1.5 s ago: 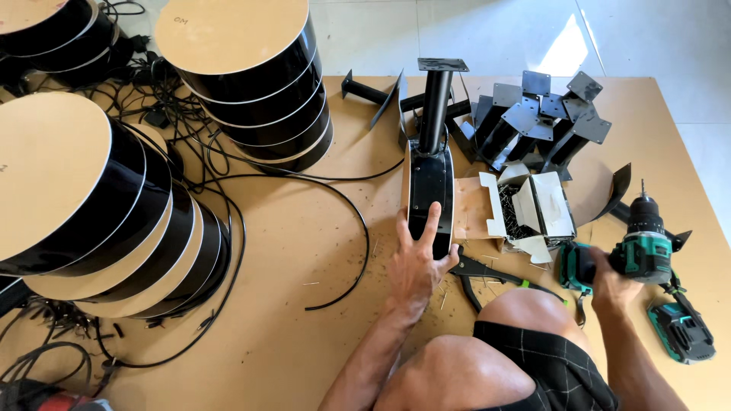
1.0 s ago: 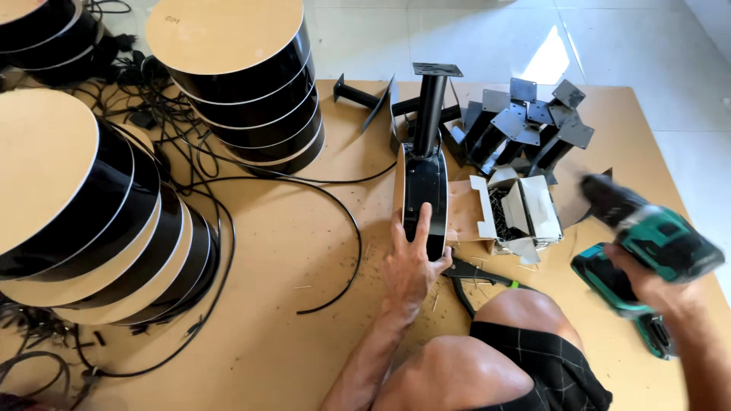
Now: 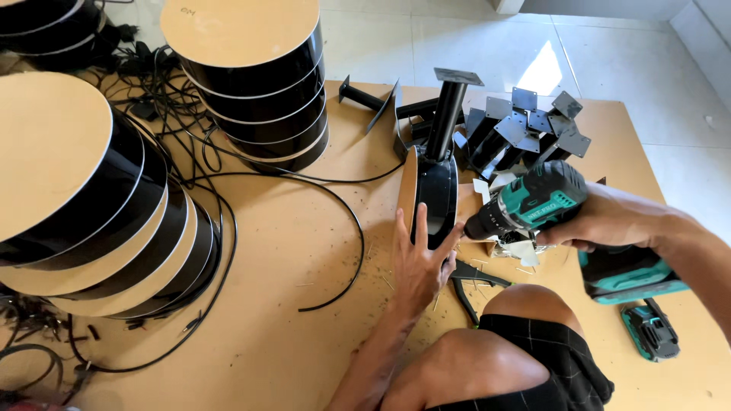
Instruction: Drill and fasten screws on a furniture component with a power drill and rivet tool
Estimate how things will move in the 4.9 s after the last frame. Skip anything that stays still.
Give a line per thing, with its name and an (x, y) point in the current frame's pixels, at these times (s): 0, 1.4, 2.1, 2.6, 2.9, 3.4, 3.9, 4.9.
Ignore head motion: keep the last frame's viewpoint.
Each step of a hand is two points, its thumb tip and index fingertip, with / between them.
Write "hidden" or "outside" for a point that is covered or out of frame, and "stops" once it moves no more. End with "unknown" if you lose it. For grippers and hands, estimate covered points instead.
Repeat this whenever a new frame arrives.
teal and black cordless drill: (557, 217) (544, 244) (582, 239) (552, 248) (578, 244) (585, 229) (579, 215) (528, 194)
left hand: (454, 251)/(460, 221) (468, 263)/(456, 241) (473, 269)/(459, 239) (463, 261)/(456, 257) (474, 276)/(457, 246) (454, 256)/(451, 251) (450, 256)/(430, 205) (455, 251)/(435, 202)
right hand: (539, 245)/(574, 241) (522, 267)/(540, 265) (565, 261)/(595, 267) (535, 271)/(547, 265) (561, 269)/(591, 271) (572, 259)/(577, 254) (558, 244)/(549, 219) (517, 226)/(536, 215)

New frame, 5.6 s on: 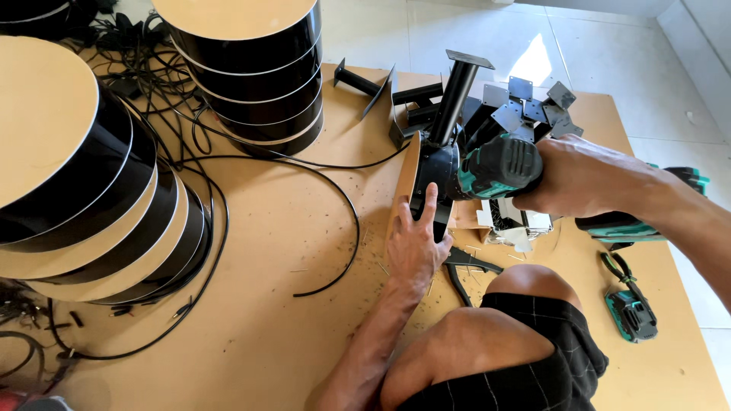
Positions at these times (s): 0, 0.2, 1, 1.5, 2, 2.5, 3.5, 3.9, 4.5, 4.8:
right hand: (517, 204)/(548, 196) (517, 204)/(551, 196) (519, 201)/(531, 182) (517, 200)/(530, 182) (517, 200)/(533, 184) (516, 199)/(532, 188) (519, 200)/(536, 187) (516, 199)/(527, 188) stops

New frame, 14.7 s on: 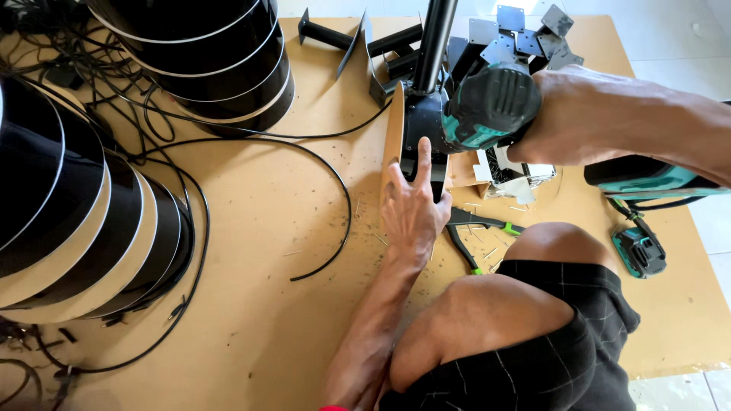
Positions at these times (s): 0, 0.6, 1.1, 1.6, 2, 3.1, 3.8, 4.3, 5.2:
right hand: (517, 153)/(533, 140) (519, 152)/(540, 133) (513, 154)/(530, 141) (516, 154)/(547, 137) (515, 154)/(538, 137) (515, 154)/(536, 142) (513, 153)/(539, 136) (518, 149)/(545, 126) (512, 153)/(534, 140)

